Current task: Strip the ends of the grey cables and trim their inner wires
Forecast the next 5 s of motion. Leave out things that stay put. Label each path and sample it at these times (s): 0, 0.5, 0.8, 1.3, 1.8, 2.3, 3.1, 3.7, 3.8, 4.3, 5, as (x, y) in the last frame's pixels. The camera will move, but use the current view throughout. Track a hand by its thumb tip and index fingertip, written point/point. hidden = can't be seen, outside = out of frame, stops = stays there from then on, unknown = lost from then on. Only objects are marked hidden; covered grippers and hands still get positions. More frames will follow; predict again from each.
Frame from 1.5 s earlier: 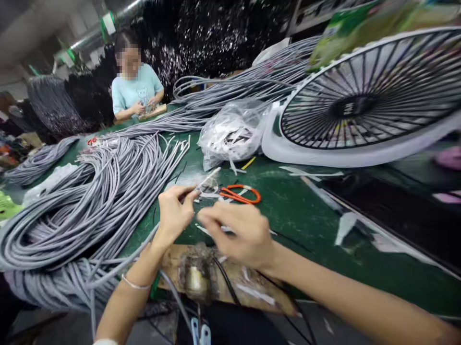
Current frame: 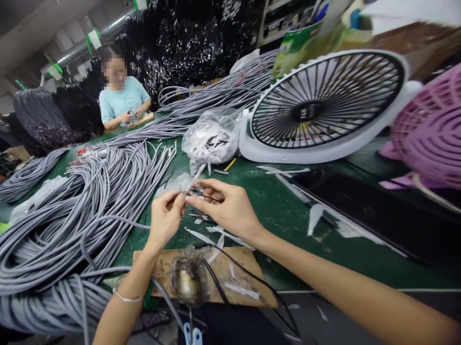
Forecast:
grey cable: (184, 194) (193, 196) (195, 194) (190, 195) (200, 197) (196, 196) (191, 195) (189, 195) (189, 195) (184, 192) (182, 191)
thin black pick tool: (206, 196) hidden hidden hidden (234, 183) (216, 190) (227, 199) (237, 207) (239, 208) (213, 198) (214, 194)
left hand: (191, 192)/(186, 203) (197, 200)/(193, 196) (197, 199)/(188, 194) (190, 198)/(186, 200) (204, 208)/(202, 212) (202, 203)/(188, 192) (199, 198)/(187, 192) (195, 200)/(201, 195) (195, 201)/(200, 192) (186, 195)/(188, 186) (190, 196)/(189, 191)
right hand: (189, 197)/(193, 192) (195, 192)/(192, 184) (195, 195)/(194, 182) (192, 199)/(188, 187) (206, 177)/(203, 186) (196, 202)/(206, 185) (196, 192)/(197, 174) (229, 175)/(234, 172) (213, 190)/(213, 184) (205, 189)/(196, 191) (200, 197)/(192, 199)

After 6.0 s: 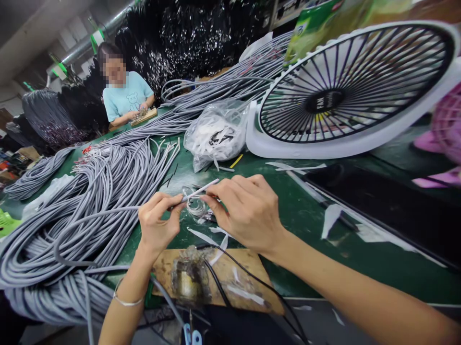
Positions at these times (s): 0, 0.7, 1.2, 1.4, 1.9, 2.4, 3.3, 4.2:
grey cable: (185, 198) (183, 198) (177, 195) (172, 199) (175, 210) (168, 202) (179, 204) (174, 200)
thin black pick tool: (210, 196) (218, 198) (215, 208) (214, 212) (202, 228) (197, 231) (222, 200) hidden
left hand: (181, 201)/(189, 199) (181, 201)/(182, 193) (175, 193)/(183, 198) (169, 189)/(177, 195) (167, 187)/(170, 197) (154, 188)/(164, 182) (187, 204)/(194, 206) (177, 200)/(183, 195)
right hand: (201, 193)/(210, 200) (203, 194)/(208, 201) (199, 213)/(189, 220) (207, 208)/(198, 216) (191, 211)/(189, 223) (196, 225)/(196, 239) (197, 197)/(205, 211) (195, 199)/(201, 218)

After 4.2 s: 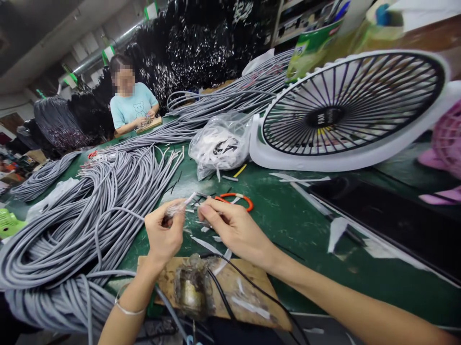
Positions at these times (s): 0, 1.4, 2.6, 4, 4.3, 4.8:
grey cable: (180, 207) (183, 209) (190, 212) (183, 203) (189, 213) (177, 197)
thin black pick tool: hidden hidden hidden (226, 221) (237, 197) (217, 229)
left hand: (183, 207)/(188, 202) (187, 208)/(192, 202) (204, 217)/(210, 212) (188, 207)/(194, 202) (192, 215)/(195, 194) (178, 202)/(184, 194)

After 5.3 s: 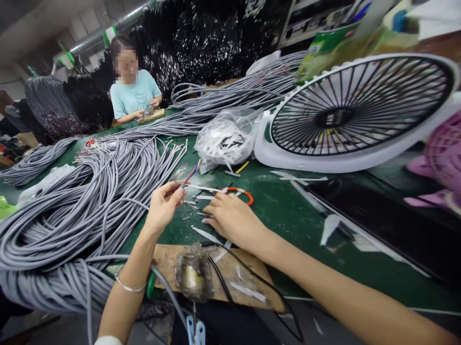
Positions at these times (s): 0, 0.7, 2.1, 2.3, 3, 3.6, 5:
grey cable: (181, 186) (190, 191) (199, 196) (183, 194) (203, 195) (190, 192) (183, 185)
orange-handled scissors: (237, 195) (237, 195) (237, 195) (237, 195) (237, 195) (237, 195) (228, 178)
black thread snips: hidden (209, 193) (227, 201) (222, 223) (236, 193) (225, 197) (215, 238)
left hand: (189, 187)/(188, 185) (199, 189)/(193, 202) (202, 200)/(201, 202) (189, 196)/(193, 199) (210, 198)/(210, 208) (194, 188)/(194, 199) (183, 188)/(189, 188)
right hand: (208, 214)/(208, 215) (206, 197)/(203, 191) (201, 197)/(212, 209) (198, 216)/(209, 227) (210, 190)/(220, 204) (200, 195)/(201, 204) (220, 186)/(219, 186)

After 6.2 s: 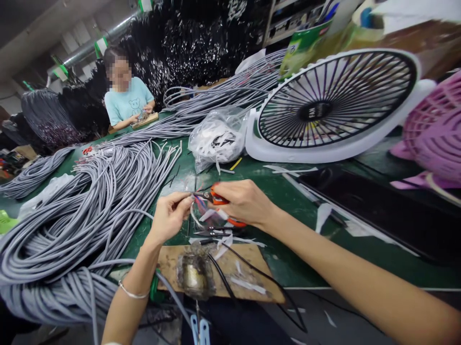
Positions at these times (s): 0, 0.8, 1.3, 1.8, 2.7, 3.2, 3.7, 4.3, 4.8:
grey cable: (191, 196) (145, 316) outside hidden hidden hidden hidden hidden hidden
grey cable: hidden hidden hidden hidden hidden outside (161, 204) (211, 195) (197, 188)
orange-handled scissors: (218, 202) (219, 193) (230, 192) stops
thin black pick tool: hidden hidden hidden hidden hidden hidden (215, 212) (257, 180) (228, 186)
right hand: (206, 199)/(219, 204) (219, 192)/(219, 192) (196, 223)/(196, 226) (200, 224)/(198, 224) (201, 218)/(191, 218) (198, 219)/(192, 222) (194, 213)/(194, 219) (222, 175)/(222, 182) (209, 183)/(210, 181)

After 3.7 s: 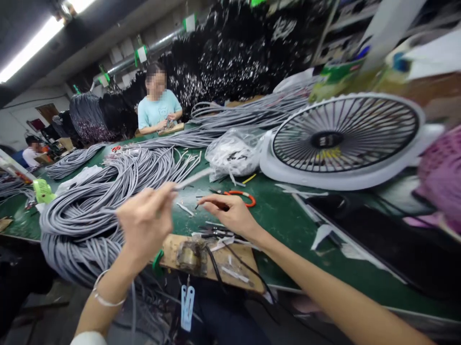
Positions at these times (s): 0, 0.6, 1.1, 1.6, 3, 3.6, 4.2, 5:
grey cable: (176, 187) (217, 192) (207, 185) (204, 187) (209, 191) (198, 186) (203, 186) (205, 189)
thin black pick tool: (218, 205) (254, 184) (233, 187) (229, 196) (230, 197) (229, 196) (228, 196) (222, 198)
left hand: (183, 198)/(185, 191) (213, 195)/(219, 194) (205, 191)/(211, 186) (203, 190)/(208, 185) (206, 194)/(209, 191) (197, 188)/(200, 191) (201, 188)/(204, 192) (202, 192)/(207, 188)
right hand: (200, 202)/(200, 209) (227, 176)/(227, 183) (216, 182)/(219, 182) (216, 188)/(214, 198) (214, 190)/(212, 198) (201, 205)/(198, 212) (211, 188)/(209, 197) (208, 188)/(207, 197)

